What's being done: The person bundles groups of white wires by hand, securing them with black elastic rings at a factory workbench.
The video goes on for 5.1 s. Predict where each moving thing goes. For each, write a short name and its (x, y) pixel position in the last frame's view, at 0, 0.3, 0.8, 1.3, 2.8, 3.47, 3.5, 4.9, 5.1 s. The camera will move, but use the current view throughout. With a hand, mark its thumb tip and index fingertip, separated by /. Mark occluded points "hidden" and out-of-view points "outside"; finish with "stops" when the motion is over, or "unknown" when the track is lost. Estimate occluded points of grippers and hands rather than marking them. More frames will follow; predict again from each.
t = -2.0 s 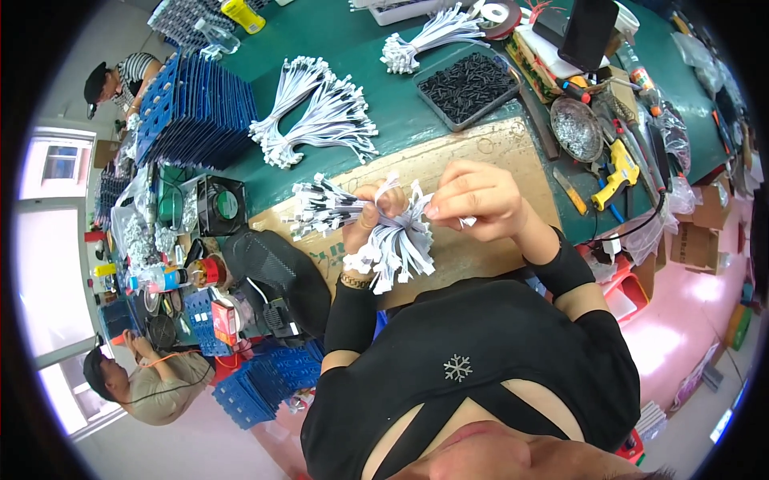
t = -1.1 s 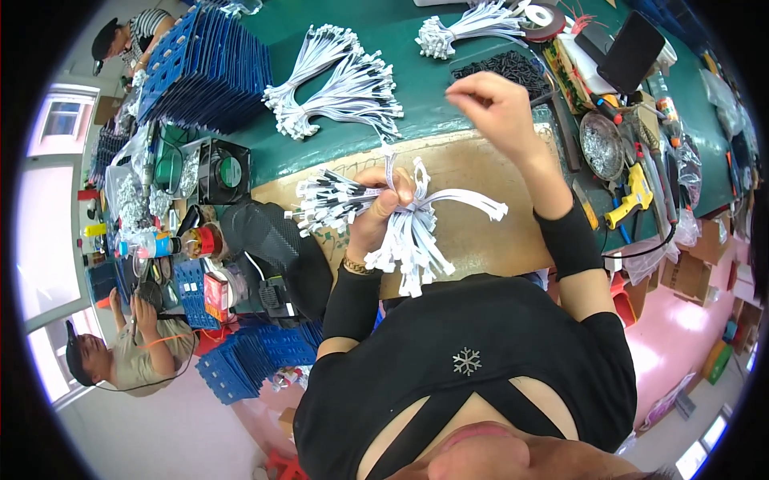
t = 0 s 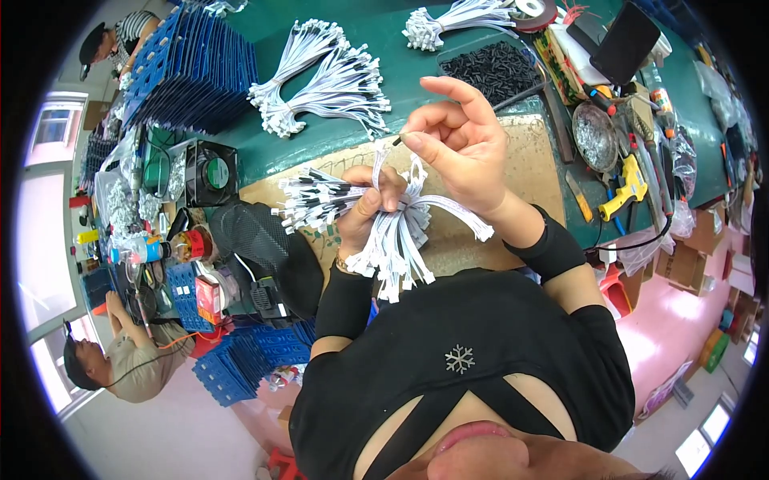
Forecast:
bundle of white wires: (375, 209) (374, 207) (373, 207) (374, 207) (383, 206) (385, 206) (385, 205) (392, 215) (397, 218)
small black sleeve: (396, 142) (393, 146) (389, 149) (377, 164) (396, 167) (400, 167) (400, 165) (417, 173) hidden
small black sleeve: hidden hidden hidden hidden (410, 139) (414, 144) (414, 142) (424, 172) hidden
left hand: (369, 198)/(385, 186) (370, 197)/(385, 186) (370, 198)/(385, 185) (371, 192)/(376, 175) (379, 197)/(392, 190) (382, 198)/(395, 188) (383, 196)/(395, 185) (411, 202)/(419, 197) (417, 203)/(425, 198)
right hand: (411, 143)/(425, 81) (407, 145)/(429, 76) (405, 149)/(428, 76) (401, 161)/(398, 91) (420, 142)/(421, 128) (428, 145)/(429, 134) (428, 145)/(430, 135) (432, 168)/(419, 128) (436, 171)/(430, 153)

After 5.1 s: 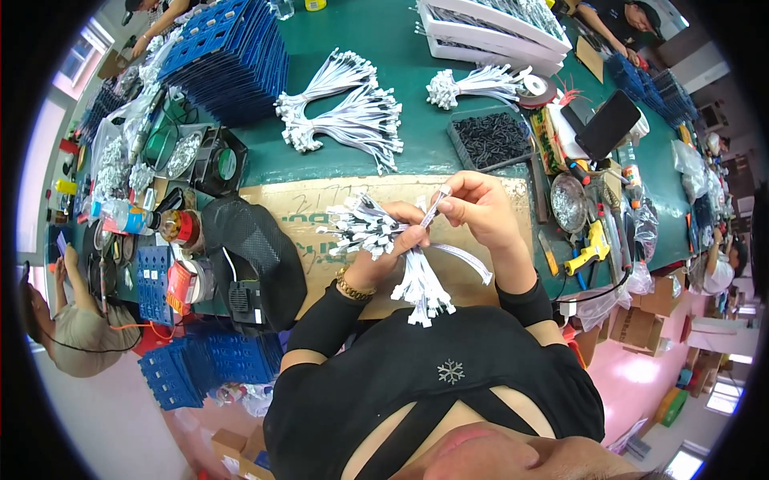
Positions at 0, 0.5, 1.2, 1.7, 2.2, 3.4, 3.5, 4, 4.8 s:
bundle of white wires: (400, 241) (406, 252) (400, 240) (395, 233) (394, 237) (411, 243) (413, 244) (419, 251) (417, 253)
small black sleeve: hidden hidden hidden hidden hidden (476, 149) (476, 157) (471, 207) (481, 209)
left hand: (420, 230)/(425, 228) (429, 236)/(428, 233) (423, 229)/(401, 226) (416, 217)/(419, 216) (409, 214)/(412, 210) (434, 223)/(431, 223) (437, 224)/(433, 224) (439, 232)/(433, 228) (439, 237)/(429, 234)
right hand: (442, 205)/(439, 190) (444, 230)/(446, 220) (468, 241)/(458, 233) (422, 208)/(419, 202) (430, 199)/(424, 205) (484, 153)/(479, 138) (493, 169)/(490, 157) (484, 209)/(483, 191) (490, 211)/(492, 139)

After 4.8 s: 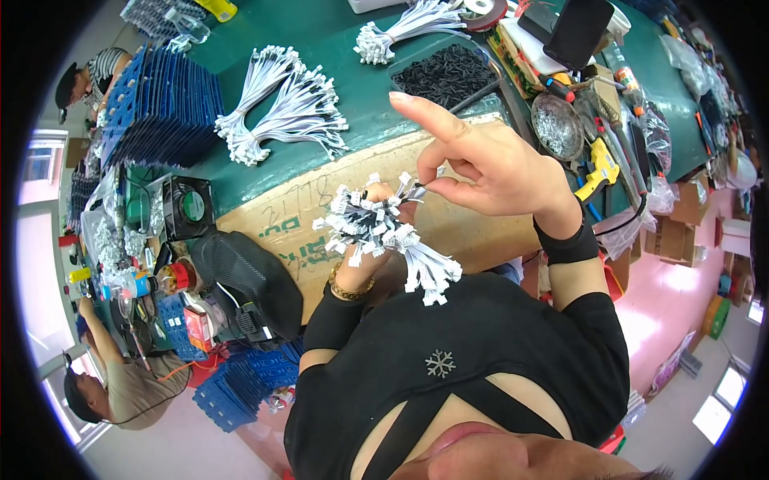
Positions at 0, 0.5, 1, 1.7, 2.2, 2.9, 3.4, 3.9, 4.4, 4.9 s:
small black sleeve: (419, 185) (422, 187) (419, 188) (425, 182) (421, 180) (411, 189) (404, 196) (410, 197) (409, 197) (396, 194)
left hand: (409, 210)/(396, 211) (401, 207)/(398, 208) (404, 207)/(397, 210) (410, 206)/(399, 212) (416, 211)/(400, 210) (407, 214)/(398, 214) (394, 201)/(391, 195) (399, 201)/(400, 202) (403, 202)/(400, 194) (401, 196)/(401, 194)
right hand: (442, 178)/(397, 98) (440, 180)/(391, 81) (429, 179)/(364, 106) (439, 165)/(366, 94) (429, 175)/(378, 99) (428, 201)/(411, 108) (425, 201)/(429, 120) (440, 93)/(436, 78) (432, 89)/(431, 85) (427, 181)/(430, 176)

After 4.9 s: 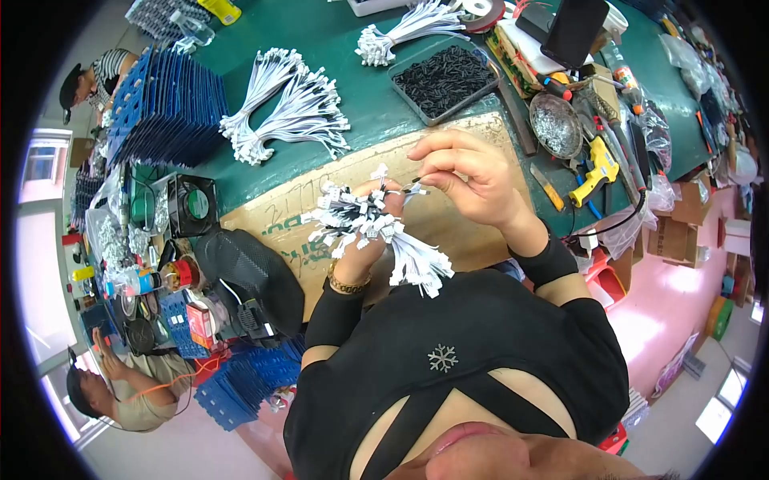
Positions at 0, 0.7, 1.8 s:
left hand: (400, 194)/(400, 192) (404, 195)/(401, 191) (415, 206)/(404, 199)
right hand: (424, 178)/(426, 173) (422, 185)/(424, 176) (433, 191)/(423, 182)

